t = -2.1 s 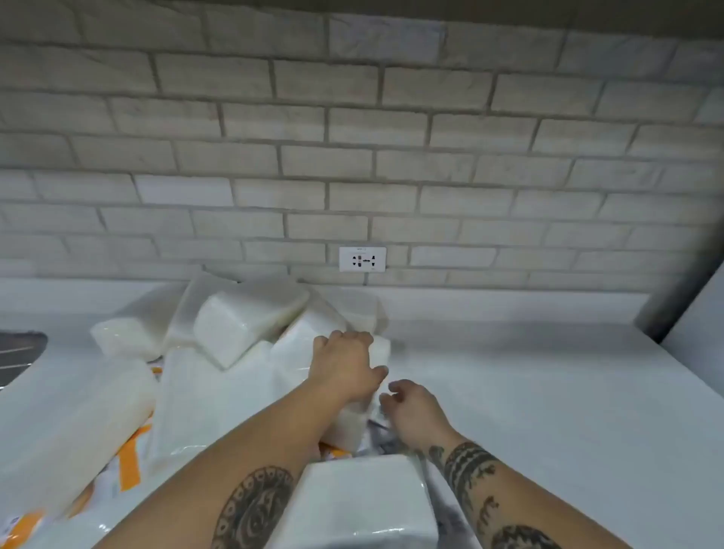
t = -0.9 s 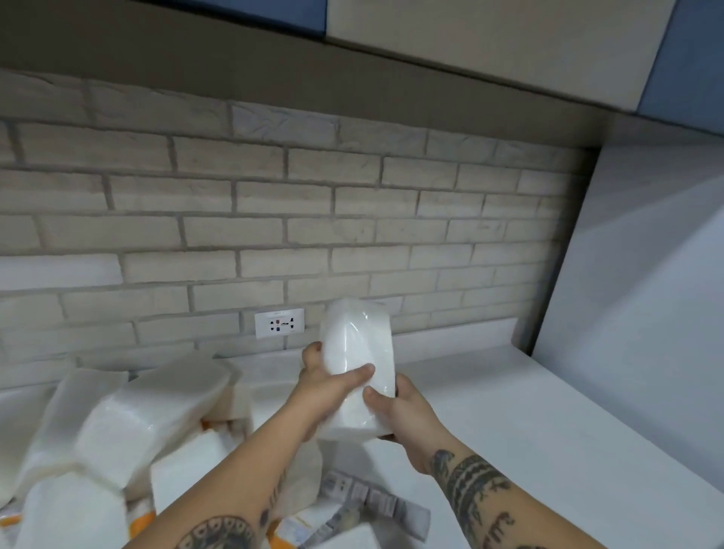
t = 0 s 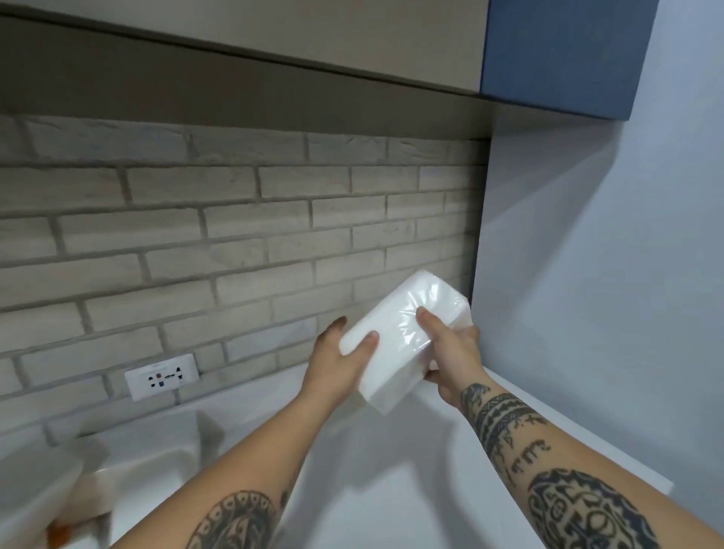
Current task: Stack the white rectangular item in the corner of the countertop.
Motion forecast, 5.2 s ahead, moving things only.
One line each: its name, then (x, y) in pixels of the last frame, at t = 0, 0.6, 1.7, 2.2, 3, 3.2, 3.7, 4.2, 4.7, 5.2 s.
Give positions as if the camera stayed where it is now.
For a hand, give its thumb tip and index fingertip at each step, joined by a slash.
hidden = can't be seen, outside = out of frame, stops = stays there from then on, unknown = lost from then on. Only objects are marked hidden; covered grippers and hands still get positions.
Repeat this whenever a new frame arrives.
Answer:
white plastic-wrapped tissue pack: (405, 337) (452, 390) (442, 346) stops
white plastic-wrapped tissue pack: (32, 492) (32, 492) (32, 492) (32, 492) (32, 492) (32, 492) outside (13, 433) (159, 386) (303, 373)
left hand: (379, 329)/(344, 317) (438, 369)/(431, 384) (440, 345)/(431, 341) (440, 337)/(431, 325) (233, 392)/(233, 385) (108, 472)/(103, 452) outside outside (16, 412)/outside (268, 370)/(270, 372)
right hand: (416, 314)/(450, 321) (479, 351)/(495, 367) (447, 343)/(452, 331) (448, 333)/(453, 319) (279, 393)/(279, 398) (187, 456)/(179, 455) outside (26, 390)/(10, 444) (126, 362)/(149, 369) (316, 344)/(334, 352)

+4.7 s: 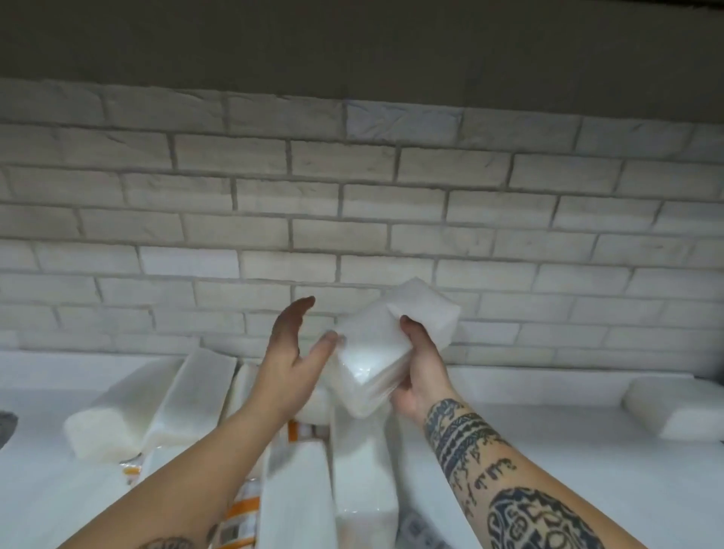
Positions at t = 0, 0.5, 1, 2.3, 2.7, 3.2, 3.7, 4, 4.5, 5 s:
white plastic-wrapped tissue pack: (390, 345) (522, 385) (679, 501) (712, 462) (705, 455) (723, 448) (714, 436) stops
white plastic-wrapped tissue pack: (297, 498) (297, 498) (297, 498) (297, 498) (297, 498) (297, 498) (297, 498) (297, 498) (286, 533) (319, 430)
left hand: (333, 335)/(316, 299) (511, 371)/(498, 372) (669, 467)/(645, 456) outside outside outside/(717, 405) (511, 422)/(501, 404) (345, 456)/(335, 429) (313, 512)/(265, 450) (308, 409)/(276, 376)
right hand: (390, 319)/(387, 328) (565, 363)/(569, 375) outside outside outside outside (552, 445)/(544, 444) (412, 474)/(407, 467) (351, 498)/(347, 479) (350, 402)/(325, 423)

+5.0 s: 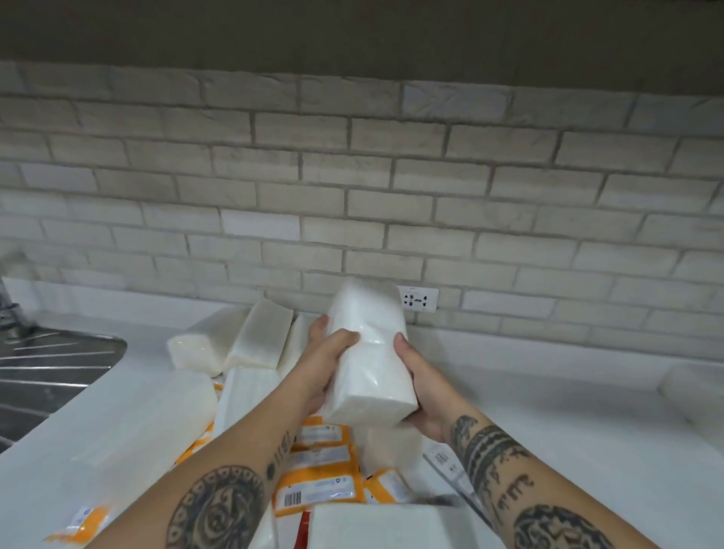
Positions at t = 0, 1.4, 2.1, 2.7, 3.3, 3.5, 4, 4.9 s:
white plastic-wrapped tissue pack: (369, 353) outside outside outside outside outside stops
white plastic-wrapped tissue pack: (388, 441) (388, 441) (388, 441) (388, 441) (388, 441) (388, 441) (388, 441) (413, 407)
left hand: (360, 335)/(333, 315) outside outside outside outside (708, 425)/(701, 410) (433, 353)/(419, 341) (428, 361)/(395, 347)
right hand: (395, 333)/(372, 354) outside outside outside outside outside (481, 375)/(480, 366) (448, 387)/(437, 369)

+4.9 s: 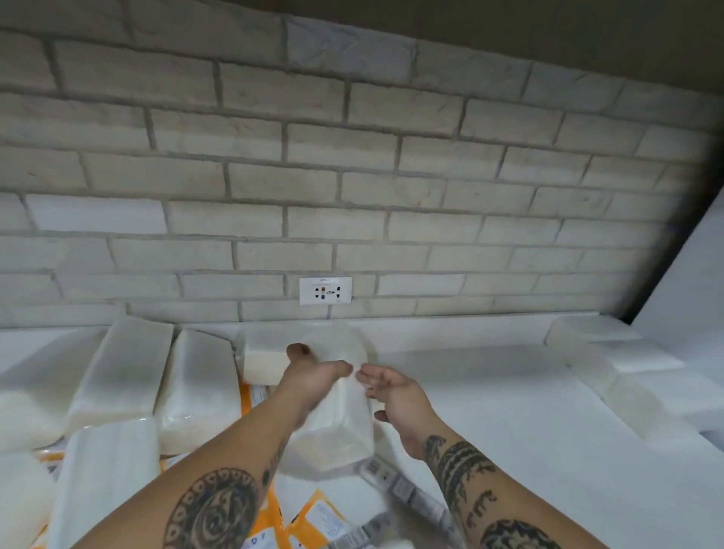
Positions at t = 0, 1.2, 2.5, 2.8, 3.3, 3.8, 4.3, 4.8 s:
white plastic-wrapped tissue pack: (337, 421) (685, 454) (692, 447) (689, 449) (707, 451) outside stops
left hand: (350, 367)/(310, 353) (722, 446)/(705, 429) outside outside/(720, 452) (702, 451)/(705, 439) (488, 357)/(491, 350) (176, 339)/(193, 328) (71, 376)/(11, 378)
right hand: (374, 394)/(360, 374) outside outside outside outside (552, 370)/(542, 361) (259, 371)/(252, 361) (98, 396)/(106, 383)

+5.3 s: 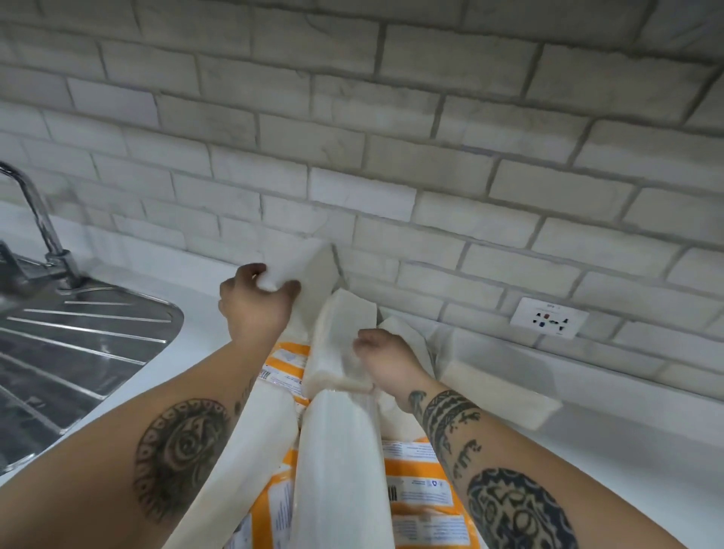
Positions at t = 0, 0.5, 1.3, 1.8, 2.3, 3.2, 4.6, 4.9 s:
white plastic-wrapped tissue pack: (296, 281) (512, 296) outside outside outside outside outside outside
left hand: (295, 281)/(266, 267) (487, 336)/(467, 288) outside outside outside outside (556, 378)/(560, 395) (473, 367)/(466, 364)
right hand: (358, 342)/(358, 341) (498, 275)/(476, 300) outside outside outside outside (637, 425)/(633, 392) (579, 434)/(579, 408)

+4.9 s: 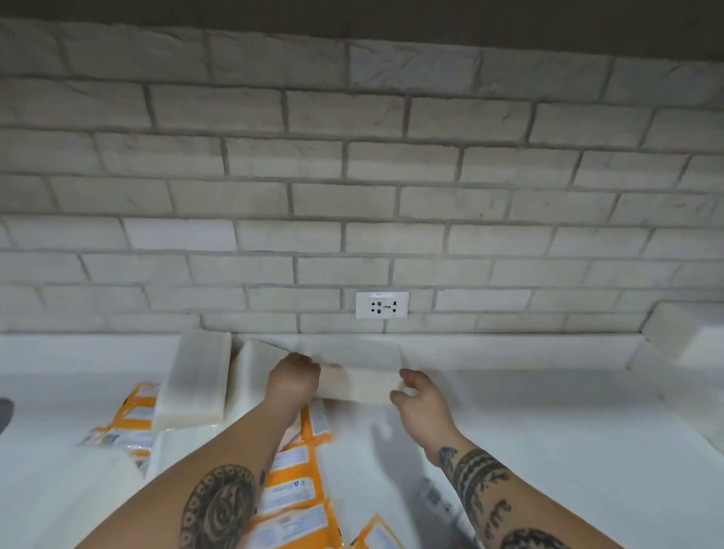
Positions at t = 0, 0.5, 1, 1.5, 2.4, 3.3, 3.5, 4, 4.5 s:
white plastic-wrapped tissue pack: (356, 371) (358, 355) (381, 342) (470, 360) outside outside outside outside outside
left hand: (312, 365)/(312, 365) (331, 345)/(305, 349) (344, 341)/(341, 354) (427, 320)/(422, 322) (685, 385)/(664, 362) outside outside outside outside/(714, 339)
right hand: (396, 394)/(400, 373) (409, 364)/(418, 368) (419, 350)/(421, 372) (535, 358)/(538, 374) (682, 409)/(669, 403) outside outside outside outside

